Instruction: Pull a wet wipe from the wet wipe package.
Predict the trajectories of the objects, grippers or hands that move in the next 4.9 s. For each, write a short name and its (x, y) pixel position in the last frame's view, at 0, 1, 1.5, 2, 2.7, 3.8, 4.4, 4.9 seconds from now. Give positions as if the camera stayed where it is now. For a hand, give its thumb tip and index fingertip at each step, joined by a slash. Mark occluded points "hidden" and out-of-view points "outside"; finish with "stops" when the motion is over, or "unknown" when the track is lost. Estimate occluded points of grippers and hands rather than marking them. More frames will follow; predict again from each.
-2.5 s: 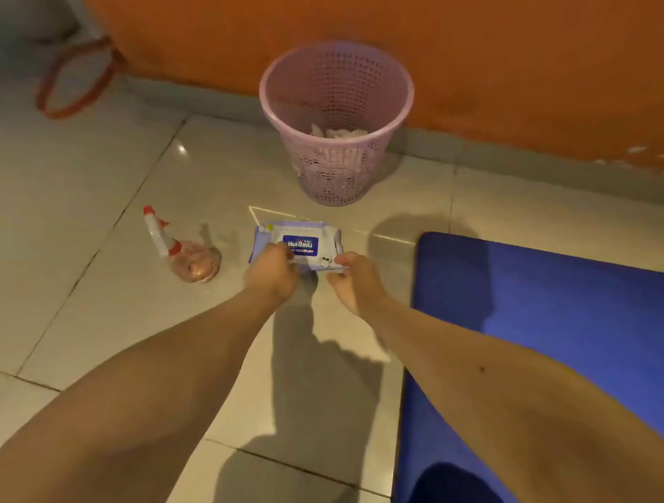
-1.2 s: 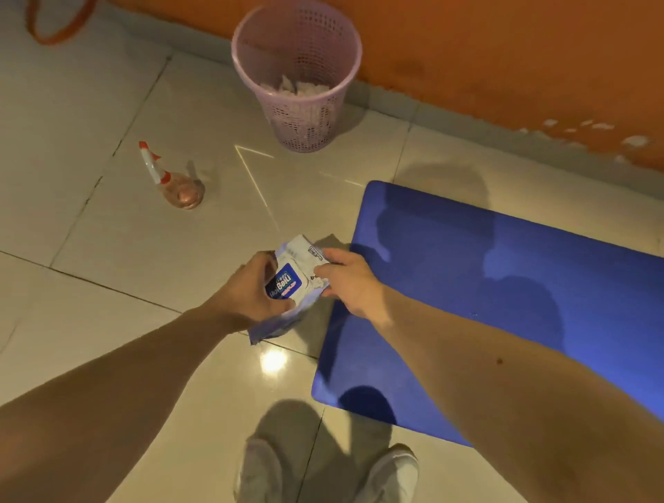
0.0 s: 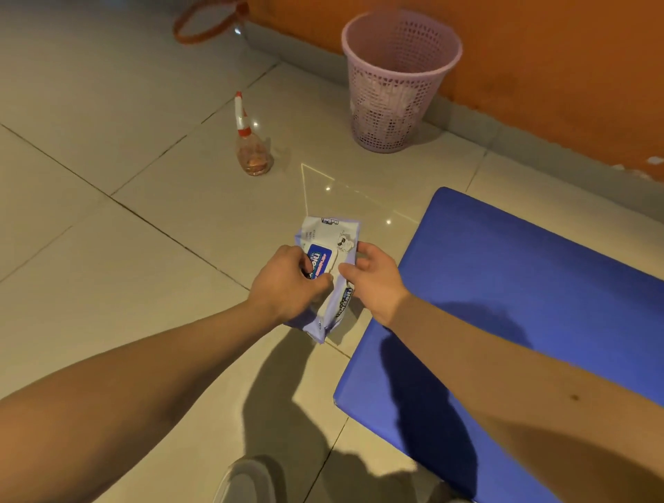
white and lavender wet wipe package: (325, 273) (295, 301) (317, 313) (316, 323) (313, 331) (333, 338) (330, 336) (319, 329)
left hand: (329, 281)/(308, 276) (298, 301)/(285, 316) (298, 309)/(289, 325) (293, 341)/(295, 331) (284, 342)/(288, 311) (308, 347)/(308, 313) (302, 346)/(300, 321) (295, 345)/(298, 323)
right hand: (343, 271)/(341, 252) (319, 286)/(322, 254) (343, 295)/(343, 262) (343, 306)/(347, 272) (321, 323)/(320, 303) (332, 322)/(329, 315) (337, 323)/(339, 331) (327, 329)/(326, 337)

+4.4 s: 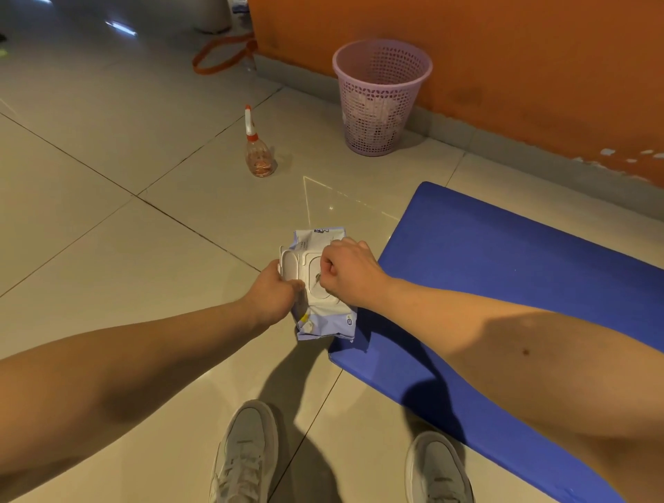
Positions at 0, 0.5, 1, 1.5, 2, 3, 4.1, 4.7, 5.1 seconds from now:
white and lavender wet wipe package: (322, 282) (312, 273) (318, 274) (317, 272) (311, 270) (313, 276) (293, 273) (292, 271) (318, 280)
white wet wipe: hidden hidden hidden hidden (311, 270) (315, 275) (311, 279) (345, 287) (360, 298)
left hand: (298, 288)/(298, 272) (292, 284)/(295, 271) (303, 283)/(300, 262) (299, 283)/(297, 263) (290, 279)/(286, 262) (290, 278)/(290, 268) (268, 280)/(267, 268) (269, 280)/(267, 265) (291, 282)/(293, 261)
right hand: (327, 268)/(329, 274) (318, 270)/(318, 277) (317, 264)/(320, 265) (326, 261)/(329, 268) (323, 260)/(323, 268) (323, 276)/(325, 282) (311, 269)/(314, 271) (308, 271)/(332, 248) (307, 269)/(337, 262)

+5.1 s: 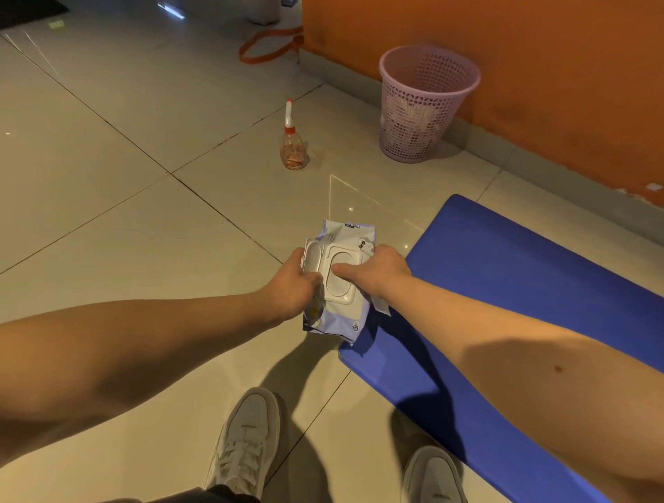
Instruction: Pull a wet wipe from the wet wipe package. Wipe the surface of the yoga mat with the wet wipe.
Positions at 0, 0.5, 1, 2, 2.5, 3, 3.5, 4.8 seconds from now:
white and lavender wet wipe package: (340, 278) (332, 277) (327, 279) (315, 272) (296, 263) (303, 273) stops
white wet wipe: (380, 301) (377, 300) (373, 297) (343, 305) (313, 287) (348, 267) (432, 274) (436, 306)
left hand: (314, 276)/(318, 256) (309, 276)/(307, 260) (318, 264)/(308, 265) (311, 255)/(294, 244) (285, 257)/(274, 239) (336, 244)/(339, 247) (399, 239)/(405, 246) (405, 272)/(405, 286)
right hand: (331, 265)/(361, 262) (337, 279)/(361, 264) (350, 264)/(359, 269) (328, 281)/(338, 276) (307, 266)/(317, 268) (353, 251)/(349, 240) (472, 254)/(454, 264) (460, 300)/(447, 299)

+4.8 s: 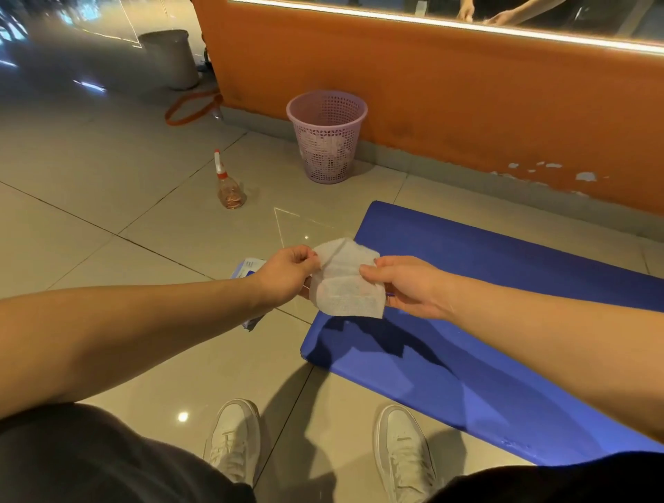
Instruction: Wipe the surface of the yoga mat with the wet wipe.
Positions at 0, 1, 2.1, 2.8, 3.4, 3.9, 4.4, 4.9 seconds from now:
white wet wipe: (347, 279) (351, 281) (362, 303) (361, 322) (367, 323) (358, 316) (362, 289) (345, 289)
left hand: (319, 259)/(322, 270) (320, 260)/(327, 263) (355, 301)/(348, 298) (343, 318)/(345, 315) (323, 352)/(323, 326) (324, 351)/(323, 325) (316, 349)/(311, 329) (307, 351)/(306, 336)
right hand: (360, 270)/(355, 273) (401, 270)/(370, 278) (376, 297)/(375, 289) (385, 317)/(371, 315) (346, 349)/(352, 322) (341, 340)/(349, 313) (349, 311)/(355, 288) (340, 310)/(340, 287)

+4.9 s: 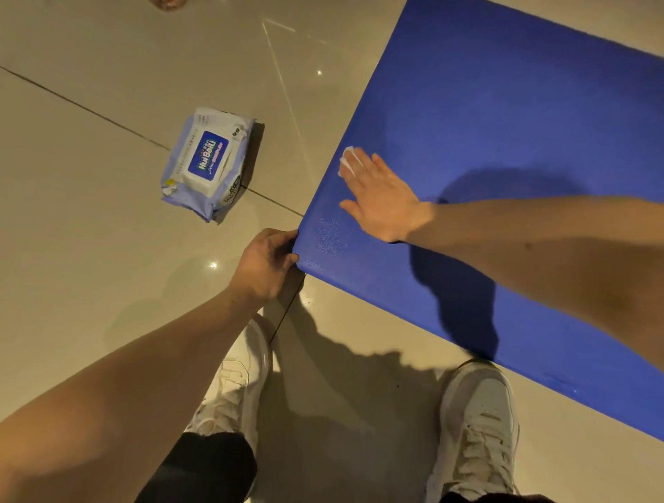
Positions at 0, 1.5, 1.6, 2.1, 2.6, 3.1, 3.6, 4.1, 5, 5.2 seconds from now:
white wet wipe: (354, 164) (333, 254) (354, 226) (353, 261) (391, 240) (375, 253) (402, 214) (382, 211) (449, 148) (374, 151)
left hand: (295, 257)/(295, 235) (297, 255)/(298, 233) (305, 253)/(303, 228) (312, 256)/(308, 224) (316, 252)/(308, 219) (322, 253)/(312, 221) (320, 255)/(308, 218) (315, 237)/(308, 216) (331, 152)/(335, 144) (339, 136)/(340, 141)
right hand: (344, 199)/(347, 160) (341, 283)/(330, 245) (357, 252)/(352, 212) (357, 283)/(351, 244) (409, 236)/(396, 208) (348, 297)/(353, 254) (378, 257)/(395, 216) (363, 254)/(377, 209) (402, 171)/(440, 145) (350, 185)/(366, 147)

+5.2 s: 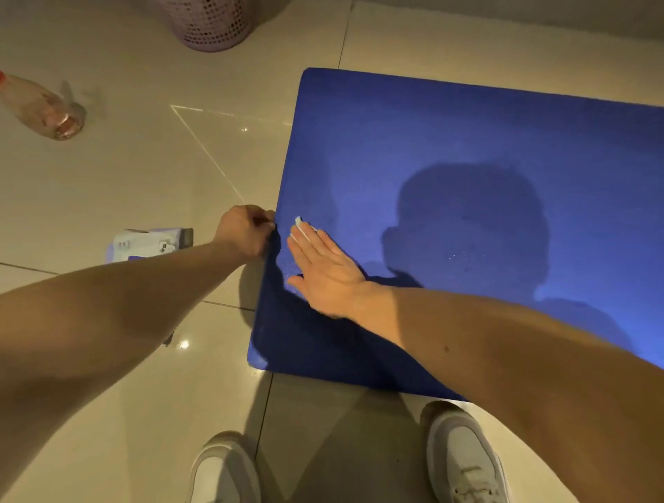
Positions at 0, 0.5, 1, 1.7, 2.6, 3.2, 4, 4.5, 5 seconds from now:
white wet wipe: (305, 232) (301, 207) (309, 175) (297, 164) (349, 105) (364, 84) (299, 82) (377, 82) (397, 94)
left hand: (268, 224)/(271, 228) (274, 218)/(275, 218) (273, 217)/(274, 217) (281, 201)/(280, 202) (287, 193)/(281, 193) stops
right hand: (291, 271)/(296, 229) (286, 243)/(293, 207) (293, 209)/(305, 175) (295, 196)/(293, 164) (323, 134)/(345, 109) (332, 108)/(356, 85) (281, 108)/(293, 85) (346, 101)/(372, 82) (369, 118)/(391, 96)

